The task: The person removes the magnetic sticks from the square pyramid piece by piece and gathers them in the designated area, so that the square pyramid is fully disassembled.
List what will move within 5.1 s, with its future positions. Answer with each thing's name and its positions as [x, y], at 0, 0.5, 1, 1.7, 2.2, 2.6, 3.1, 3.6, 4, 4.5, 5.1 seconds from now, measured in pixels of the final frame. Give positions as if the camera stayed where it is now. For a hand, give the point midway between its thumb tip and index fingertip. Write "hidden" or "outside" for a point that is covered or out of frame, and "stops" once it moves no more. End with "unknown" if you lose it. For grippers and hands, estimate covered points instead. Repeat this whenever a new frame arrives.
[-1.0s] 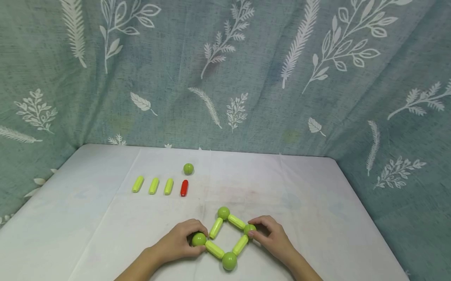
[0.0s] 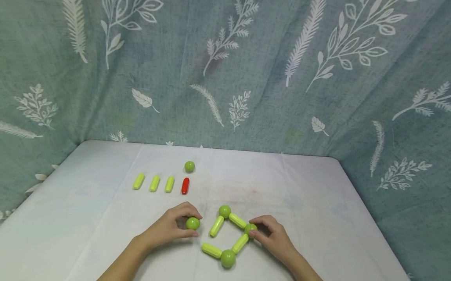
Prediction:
green magnetic ball: [193, 224] [177, 194] [174, 168] stops
left hand: [191, 226] [174, 194] [169, 168] [168, 162] [166, 163] [165, 168] [186, 196] [207, 234] [216, 256] [217, 257] [213, 253]

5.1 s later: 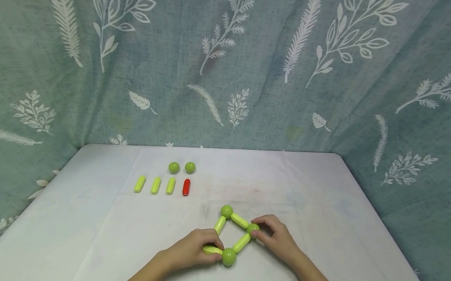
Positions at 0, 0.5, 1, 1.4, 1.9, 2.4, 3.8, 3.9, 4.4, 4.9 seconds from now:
lime green magnetic stick: [213, 250] [205, 237] [185, 229] [179, 221] [177, 220] [181, 213] stops
left hand: [215, 254] [204, 238] [186, 218] [178, 217] [177, 221] [179, 213] [177, 211] [181, 214] [184, 212] [179, 211]

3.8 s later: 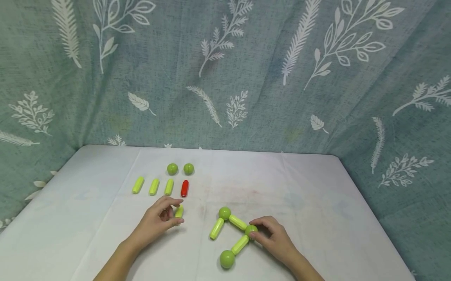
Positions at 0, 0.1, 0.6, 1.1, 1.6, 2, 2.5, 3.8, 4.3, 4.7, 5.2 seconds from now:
lime green magnetic stick: [216, 229] [216, 229] [216, 229] [216, 229] [216, 229] [216, 229] [216, 229] [215, 221] [197, 206] [166, 212] [161, 213]
left hand: [176, 212] [180, 215] [182, 214] [177, 213] [175, 215] [177, 217] [179, 213] [213, 219] [197, 202] [165, 201] [161, 209]

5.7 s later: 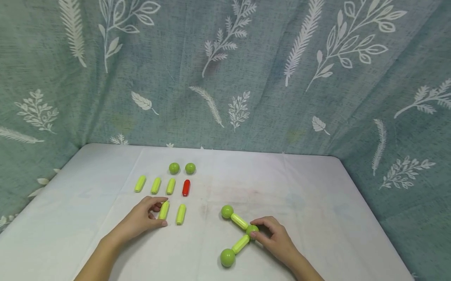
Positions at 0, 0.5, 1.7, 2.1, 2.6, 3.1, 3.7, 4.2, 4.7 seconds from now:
green magnetic ball: [228, 258] [228, 258] [228, 258] [227, 255] [187, 201] [160, 166] stops
left hand: [161, 210] [166, 209] [223, 261] [222, 256] [183, 200] [155, 165] [153, 165] [160, 165] [201, 191]

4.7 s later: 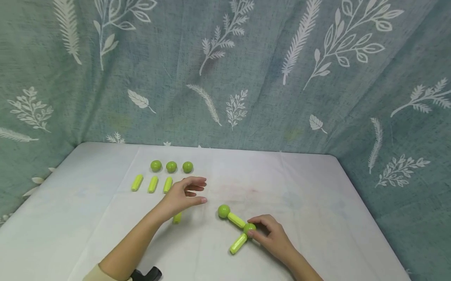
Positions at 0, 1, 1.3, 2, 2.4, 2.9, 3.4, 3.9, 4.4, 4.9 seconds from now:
green magnetic ball: [223, 211] [221, 209] [203, 193] [154, 170] [137, 163] stops
lime green magnetic stick: [238, 244] [238, 244] [238, 244] [238, 244] [238, 244] [238, 244] [238, 244] [238, 244] [241, 247] [245, 250]
left hand: [199, 189] [217, 208] [199, 191] [149, 168] [131, 158] [133, 162] [132, 161] [125, 164] [131, 173] [179, 197]

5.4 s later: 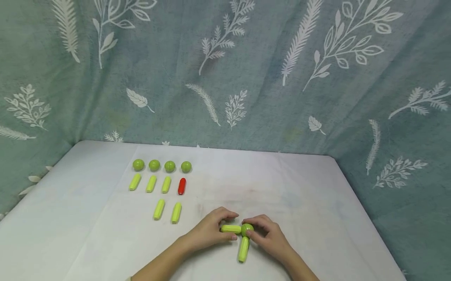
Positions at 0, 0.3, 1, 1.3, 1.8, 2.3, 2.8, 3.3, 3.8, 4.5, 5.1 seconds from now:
lime green magnetic stick: [231, 229] [231, 229] [223, 226] [218, 239] [210, 230] [174, 215] [141, 207] stops
lime green magnetic stick: [244, 249] [242, 250] [242, 250] [242, 250] [242, 250] [242, 250] [242, 250] [242, 250] [239, 250] [238, 247] [234, 245]
left hand: [229, 224] [233, 229] [225, 226] [215, 241] [204, 232] [169, 216] [139, 206] [139, 205] [166, 213] [230, 248] [229, 246]

